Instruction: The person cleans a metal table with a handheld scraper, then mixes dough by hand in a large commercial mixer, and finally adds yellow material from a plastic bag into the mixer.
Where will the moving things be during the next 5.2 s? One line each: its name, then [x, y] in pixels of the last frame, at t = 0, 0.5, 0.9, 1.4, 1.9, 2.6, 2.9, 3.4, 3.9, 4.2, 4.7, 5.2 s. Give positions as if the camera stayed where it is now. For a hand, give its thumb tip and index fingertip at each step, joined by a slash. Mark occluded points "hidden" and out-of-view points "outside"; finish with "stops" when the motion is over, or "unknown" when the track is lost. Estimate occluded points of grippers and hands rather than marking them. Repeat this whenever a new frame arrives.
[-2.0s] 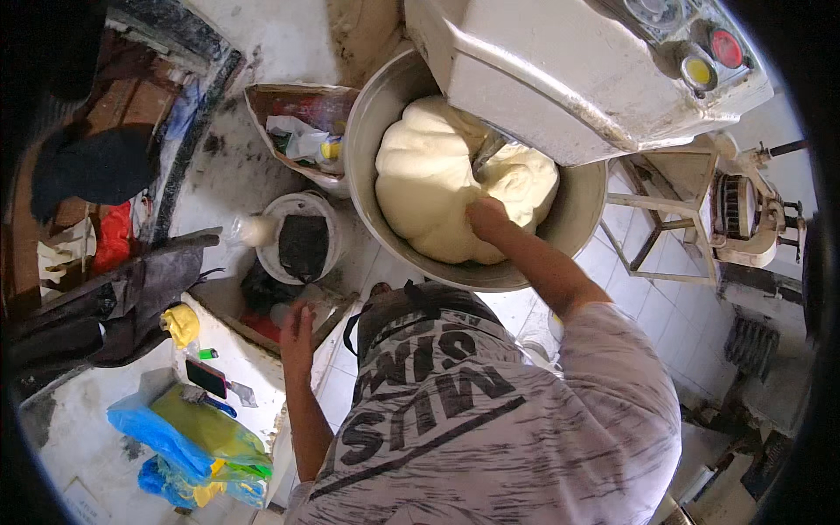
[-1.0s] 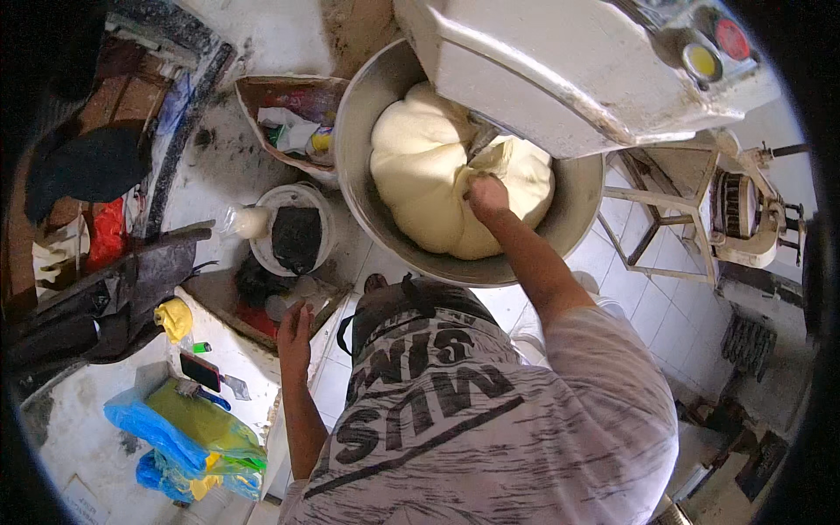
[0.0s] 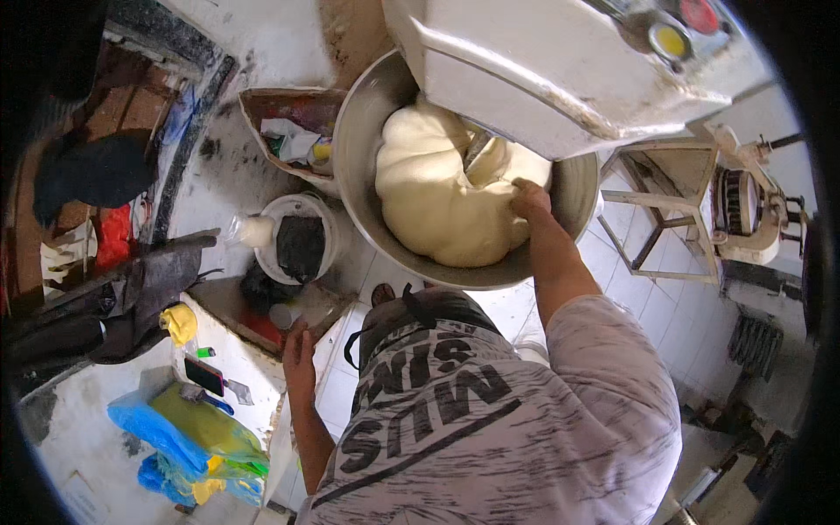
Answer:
large mass of dough: [455, 186] [449, 176] [463, 179] [467, 168] stops
small piece of dough: hidden [517, 170] [527, 212] [350, 320] [296, 297] [432, 352] [487, 340] [489, 329] [474, 362] [427, 342] [458, 329] [503, 333]
left hand: [306, 335]/[306, 326] [290, 322]/[294, 309] [272, 326]/[277, 311] [363, 326]/[340, 280] [259, 277]/[286, 269] [437, 319]/[424, 300] [422, 304]/[436, 266] [473, 336]/[489, 306] [466, 349]/[471, 332] [415, 323]/[416, 304] [436, 333]/[446, 313] [406, 272]/[441, 255]
right hand: [514, 201]/[513, 184] [519, 181]/[527, 165] [513, 212]/[526, 203] [408, 368]/[366, 303] [478, 350]/[467, 336] [440, 360]/[451, 324] [492, 347]/[494, 324] [497, 341]/[501, 328] [507, 371]/[533, 334] [442, 346]/[446, 328] [474, 334]/[472, 325] [503, 341]/[513, 324]

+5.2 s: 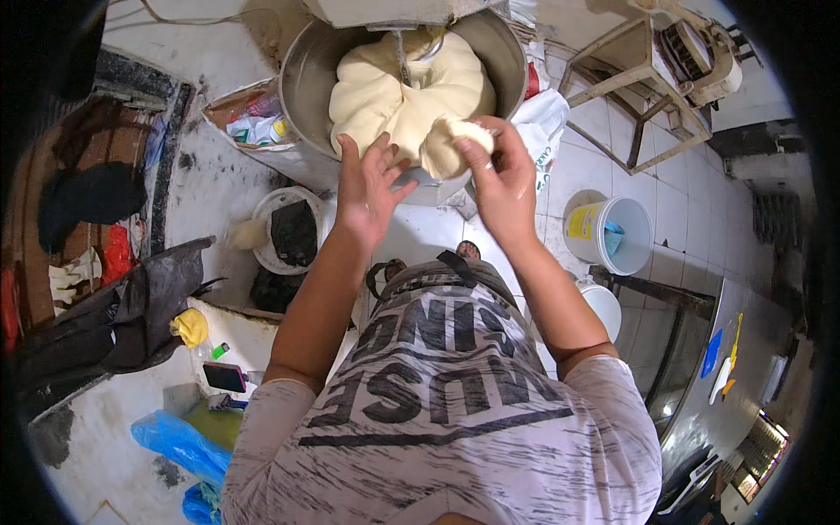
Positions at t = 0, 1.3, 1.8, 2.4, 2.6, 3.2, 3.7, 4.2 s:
small piece of dough: [453, 147] [401, 174] [340, 205] [360, 199] [319, 201] [333, 243] [325, 229] [316, 224]
left hand: [344, 135]/[389, 138] [386, 181]/[387, 174] [346, 199]/[340, 189] [283, 213]/[308, 186] [311, 215]/[329, 201] [331, 247]/[326, 222] [287, 231]/[320, 212] [257, 227]/[290, 209]
right hand: [455, 153]/[460, 137] [413, 157]/[425, 118] [389, 159]/[394, 128] [359, 182]/[352, 181] [327, 214]/[323, 207] [341, 198]/[349, 164] [313, 213]/[309, 217] [375, 194]/[372, 188]

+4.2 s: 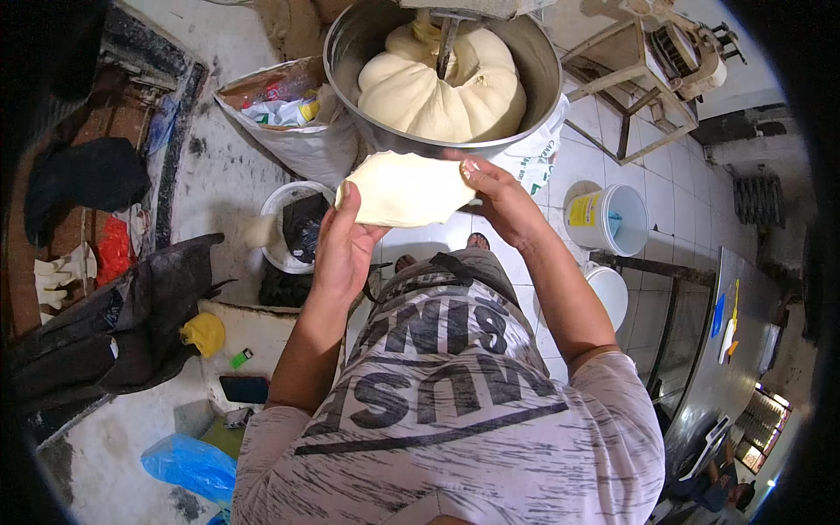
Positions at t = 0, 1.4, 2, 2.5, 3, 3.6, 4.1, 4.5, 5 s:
large mass of dough: [440, 85] [440, 85] [440, 85] [428, 96] [439, 108] [438, 104] [436, 109] [436, 101] [438, 111]
small piece of dough: [406, 189] [399, 203] [431, 189] [468, 72] hidden hidden hidden hidden hidden
left hand: [348, 184]/[377, 171] [396, 204]/[391, 171] [387, 210]/[411, 203] [327, 237]/[335, 229] [376, 290]/[378, 288] [381, 304]/[382, 304] [392, 320]/[393, 319] [395, 307]/[392, 310] [406, 320]/[402, 321]
right hand: [469, 162]/[451, 160] [402, 189]/[388, 190] [435, 157]/[412, 166] [487, 96]/[493, 73] [461, 151]/[442, 132] [467, 121]/[454, 98] [472, 132]/[469, 132] [472, 150]/[465, 126] [499, 120]/[495, 114]

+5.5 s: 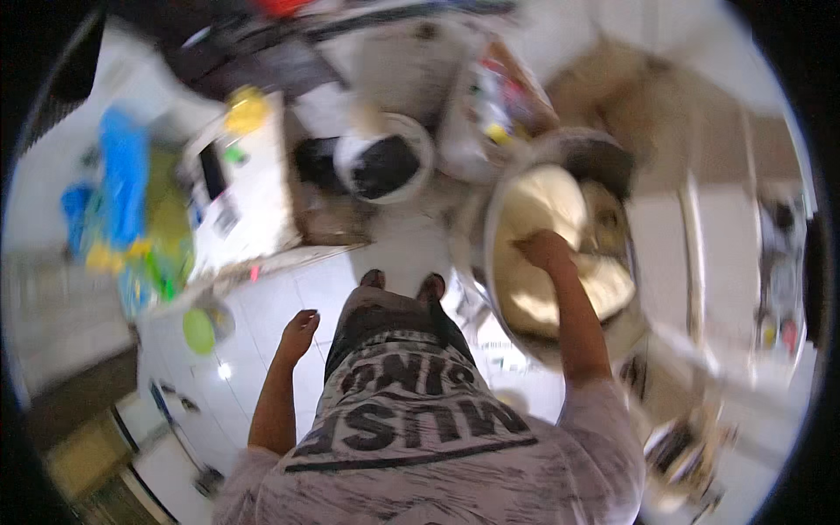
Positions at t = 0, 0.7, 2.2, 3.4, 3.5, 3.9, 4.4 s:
handful of yellow margarine: hidden hidden [155, 249] [508, 332] [496, 323] hidden hidden
left hand: [316, 317]/[315, 314] [298, 367]/[303, 369] [301, 421]/[309, 420] [310, 316]/[312, 317] [311, 332]/[312, 335] [297, 325]/[297, 328] [316, 325]/[316, 329]
right hand: [515, 246]/[530, 245] [175, 274]/[162, 267] [158, 250]/[159, 246] [501, 334]/[503, 337] [489, 321]/[488, 329] [493, 196]/[486, 197] [511, 177]/[495, 176]

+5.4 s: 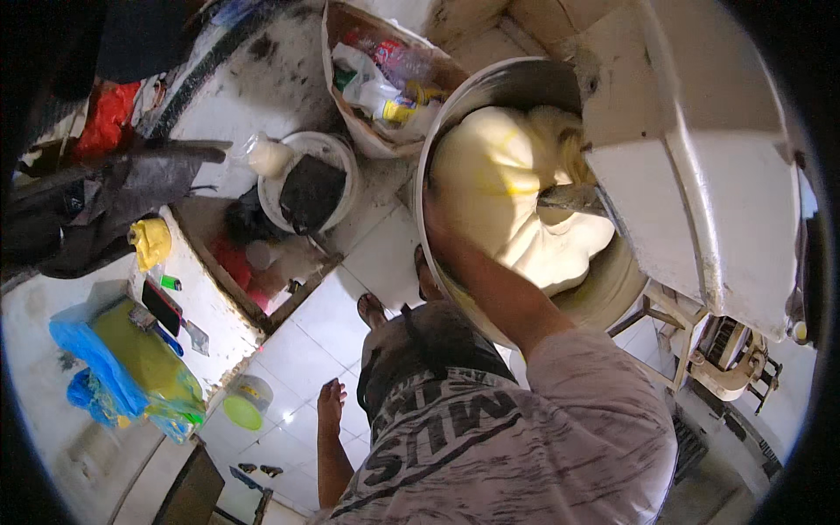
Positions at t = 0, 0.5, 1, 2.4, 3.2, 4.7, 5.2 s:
large mass of dough: [517, 199] [517, 199] [517, 199] [517, 199] [517, 199] [541, 193] [518, 209]
left hand: [334, 382]/[338, 382] [340, 388]/[343, 386] [338, 390]/[341, 389] [340, 400]/[344, 399] [303, 384]/[307, 384] [324, 391]/[330, 392] [304, 376]/[307, 375]
right hand: [427, 195]/[419, 193] [426, 152]/[400, 161] [525, 68]/[489, 59] [514, 60]/[487, 55] [491, 297]/[505, 278] [560, 274]/[565, 261] [533, 269]/[531, 243]

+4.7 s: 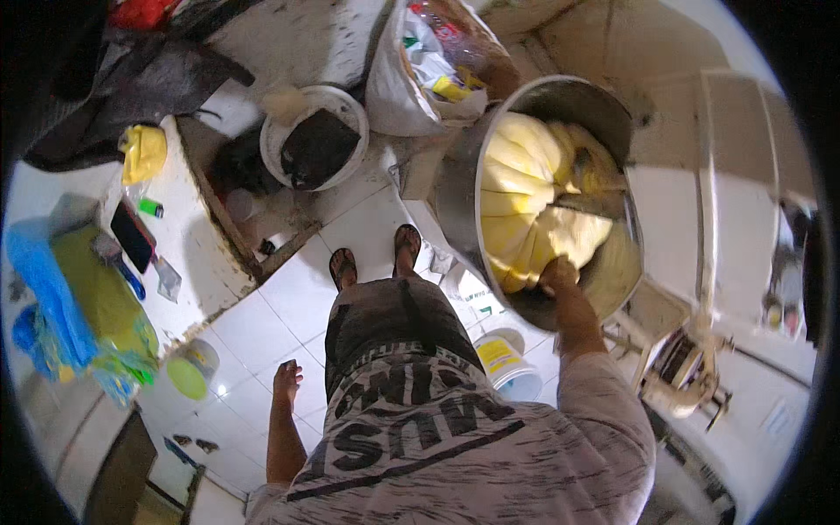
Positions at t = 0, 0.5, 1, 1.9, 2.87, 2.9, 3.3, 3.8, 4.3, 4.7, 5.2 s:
large mass of dough: [545, 201] [539, 206] [533, 206] [544, 201] [512, 205] [511, 205] [530, 206] [544, 214] [527, 200] [523, 204] [535, 204]
left hand: [293, 360]/[296, 362] [273, 340]/[273, 340] [309, 356]/[311, 358] [281, 341]/[284, 342] [314, 369]/[316, 372] [315, 370]/[316, 372] [282, 364]/[283, 364] [264, 338]/[267, 338] [302, 353]/[303, 355] [317, 376]/[317, 379] [277, 343]/[279, 343]
right hand: [547, 277]/[553, 267] [540, 263]/[544, 239] [449, 247]/[455, 233] [551, 268]/[558, 258] [456, 259]/[462, 259] [460, 260]/[466, 259] [532, 276]/[539, 271] [536, 288]/[548, 270] [436, 207]/[449, 219] [473, 280]/[485, 274] [549, 273]/[561, 260]

